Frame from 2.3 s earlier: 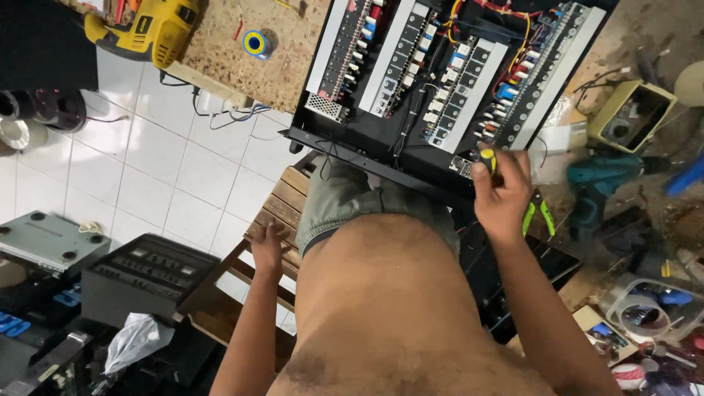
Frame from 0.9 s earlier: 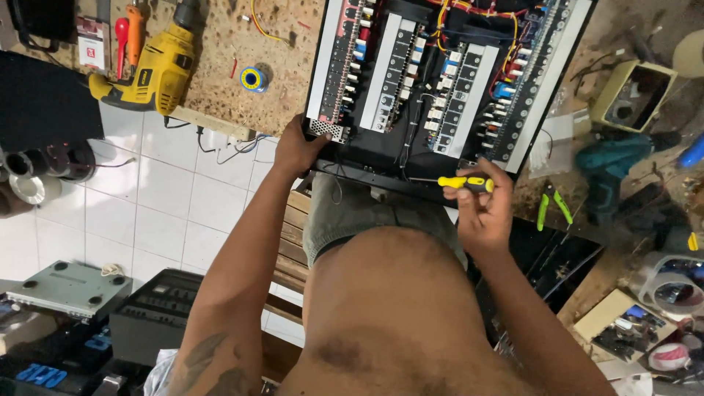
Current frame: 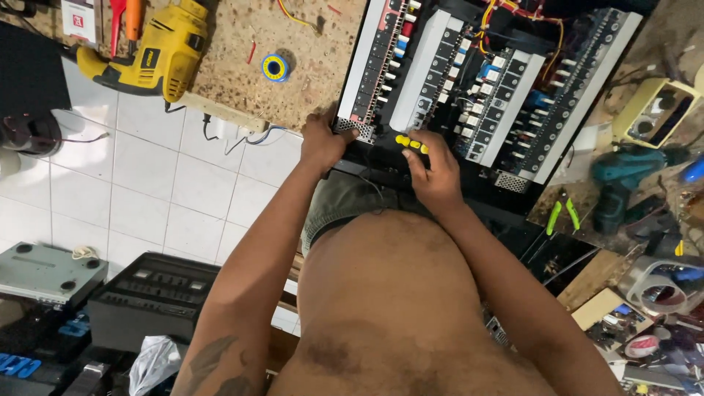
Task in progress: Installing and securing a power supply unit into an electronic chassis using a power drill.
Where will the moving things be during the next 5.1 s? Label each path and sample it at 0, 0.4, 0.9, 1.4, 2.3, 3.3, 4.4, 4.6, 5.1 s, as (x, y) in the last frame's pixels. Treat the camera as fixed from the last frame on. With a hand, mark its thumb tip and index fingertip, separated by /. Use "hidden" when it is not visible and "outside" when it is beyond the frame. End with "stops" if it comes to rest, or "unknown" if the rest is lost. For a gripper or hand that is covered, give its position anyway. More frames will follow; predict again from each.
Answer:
yellow and black screwdriver: (407, 142) (399, 135) (395, 133) (384, 132) hidden hidden hidden (379, 123) (402, 170)
left hand: (358, 131)/(334, 106) (358, 131)/(333, 104) (357, 128)/(333, 103) (356, 124)/(333, 97) (355, 121)/(330, 97) (354, 124)/(332, 97) (354, 125)/(331, 98) (354, 124)/(332, 98) (347, 145)/(333, 125)
right hand: (407, 149)/(412, 133) (399, 143)/(401, 130) (396, 141)/(398, 128) (386, 148)/(388, 132) (383, 143)/(379, 127) (378, 137)/(378, 129) (368, 149)/(376, 146) (381, 134)/(381, 129) (388, 178)/(392, 157)

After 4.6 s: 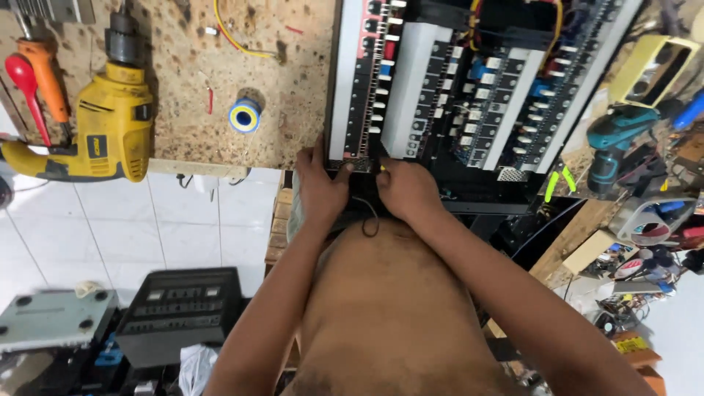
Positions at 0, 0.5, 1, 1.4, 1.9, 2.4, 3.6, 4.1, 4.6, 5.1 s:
yellow power drill: (114, 126) (114, 126) (114, 126) (114, 126) (114, 126) (114, 126) (114, 126) (126, 112) (106, 192) (258, 361)
yellow and black screwdriver: (382, 168) (417, 221) (422, 233) (438, 223) (458, 203) (474, 196) (601, 109) (599, 102) stops
small perforated metal power supply: (359, 165) (354, 170) (361, 171) (360, 174) (376, 177) (398, 179) stops
thin black wire: (370, 222) (370, 222) (404, 224) (432, 225) (464, 209) (483, 207) (473, 200) stops
left hand: (352, 166)/(320, 138) (350, 191)/(333, 179) (349, 192)/(345, 171) (357, 191)/(342, 175) (367, 192)/(353, 182) (376, 203)/(360, 187) (247, 226)/(212, 214) (169, 122)/(106, 90) (142, 184)/(88, 174) outside/(254, 357)
right hand: (385, 176)/(381, 164) (405, 229)/(403, 204) (407, 239)/(399, 236) (419, 231)/(415, 230) (438, 199)/(434, 201) (457, 196)/(453, 198) (592, 100)/(604, 88) (590, 248)/(592, 236) (565, 279)/(568, 268) outside/(367, 338)

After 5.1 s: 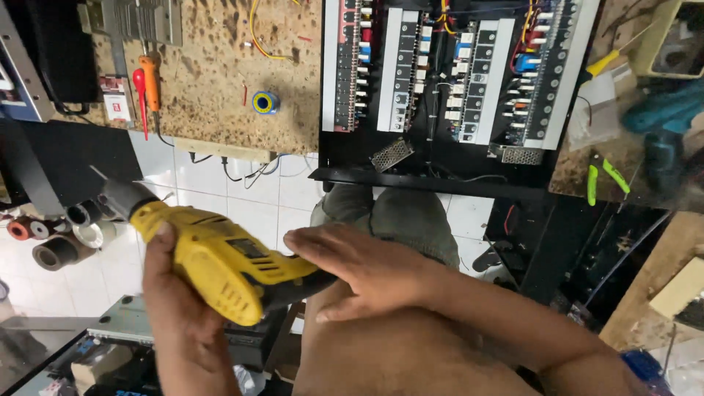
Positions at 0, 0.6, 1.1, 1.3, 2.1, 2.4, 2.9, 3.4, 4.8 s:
yellow power drill: (211, 259) (418, 252) (369, 211) (362, 205) (362, 196) (361, 196) (356, 185) (356, 163) (358, 159)
left hand: (168, 225)/(186, 215) (410, 187)/(409, 201) (364, 141)/(358, 173) (360, 137)/(355, 167) (362, 135)/(340, 163) (361, 135)/(340, 165) (353, 127)/(333, 148) (359, 130)/(381, 119) (364, 123)/(383, 114)
right hand: (321, 312)/(296, 235) (421, 302)/(455, 260) (343, 247)/(395, 227) (333, 232)/(385, 217) (331, 218)/(380, 206) (331, 218)/(380, 202) (325, 209)/(383, 185) (335, 215)/(388, 192) (344, 215)/(386, 190)

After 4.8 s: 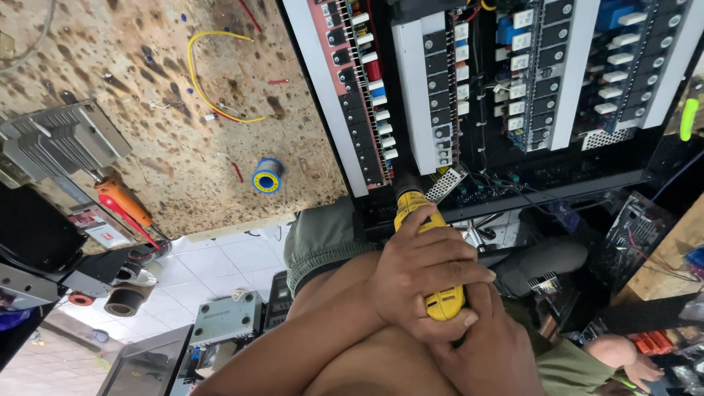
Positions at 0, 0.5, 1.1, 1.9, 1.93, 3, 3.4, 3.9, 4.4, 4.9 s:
yellow power drill: (429, 253) (431, 254) (432, 257) (419, 239) (422, 243) (373, 395) (229, 355) (205, 238) (203, 233) (214, 237)
left hand: (476, 314)/(489, 278) (478, 313)/(490, 280) (479, 314)/(491, 281) (462, 287)/(475, 263) (465, 292)/(479, 268) outside/(367, 356) (244, 363)/(216, 342) (223, 255)/(184, 236) (225, 252)/(170, 219) (224, 253)/(174, 267)
right hand: (440, 324)/(471, 272) (437, 321)/(471, 272) (440, 321)/(470, 271) (429, 305)/(452, 255) (432, 313)/(455, 259) outside/(399, 366) outside/(359, 376) (462, 215)/(459, 201) (468, 222)/(466, 207) outside

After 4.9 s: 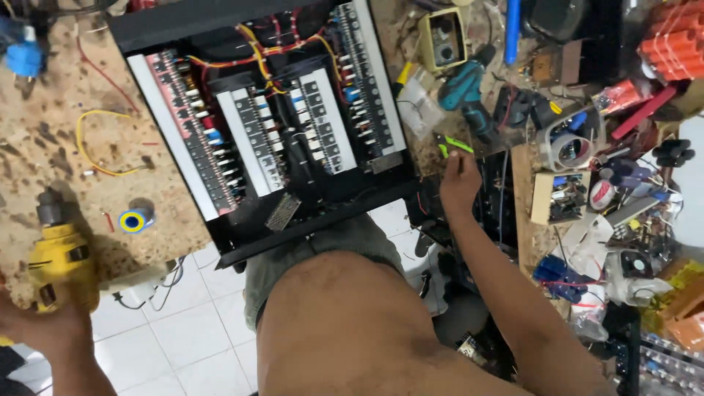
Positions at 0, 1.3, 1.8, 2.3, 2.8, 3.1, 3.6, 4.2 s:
paintbrush with red-tipped wooden handle: hidden hidden (274, 175) (255, 200) (268, 194) (277, 197) (241, 216) (248, 215)
left hand: (69, 282)/(4, 287) (290, 308)/(275, 302) (287, 253)/(276, 244) (274, 347)/(270, 340) (287, 343)/(282, 336) (260, 343)/(256, 335) (231, 321)/(223, 312) (234, 288)/(225, 280)
right hand: (454, 155)/(448, 161) (479, 12)/(470, 20) (262, 207)/(257, 193) (231, 237)/(229, 229) (246, 220)/(245, 211) (256, 225)/(250, 216) (228, 236)/(217, 232) (234, 229)/(227, 228)

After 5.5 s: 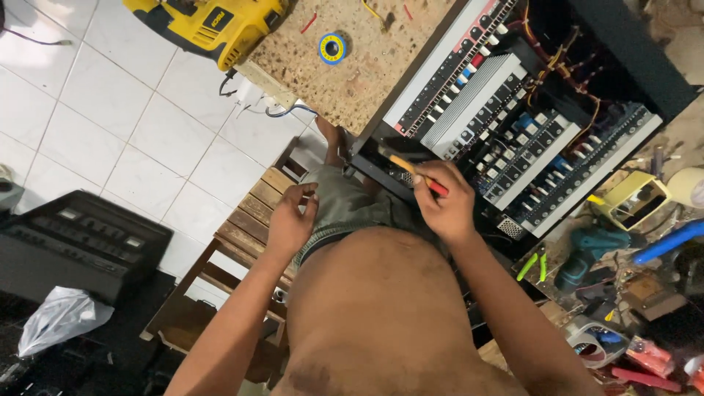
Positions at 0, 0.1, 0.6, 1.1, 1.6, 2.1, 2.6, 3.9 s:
small perforated metal power supply: (408, 176) (408, 176) (421, 176) (416, 167) (401, 154) (393, 151) (391, 147) (382, 137)
paintbrush with red-tipped wooden handle: (406, 166) (415, 177) (554, 224) (596, 247) (575, 238) stops
left hand: (312, 195)/(314, 186) (316, 192)/(318, 182) (419, 192)/(419, 166) (420, 183)/(414, 171) (404, 169)/(406, 154) (395, 179)/(388, 158) (394, 183)/(390, 151) (391, 179)/(391, 145)
right hand: (418, 173)/(414, 169) (434, 188)/(428, 186) (574, 261)/(574, 252) (559, 264)/(563, 258) (562, 277)/(557, 262) (431, 174)/(431, 165) (418, 169)/(421, 154) (412, 151)/(405, 158)

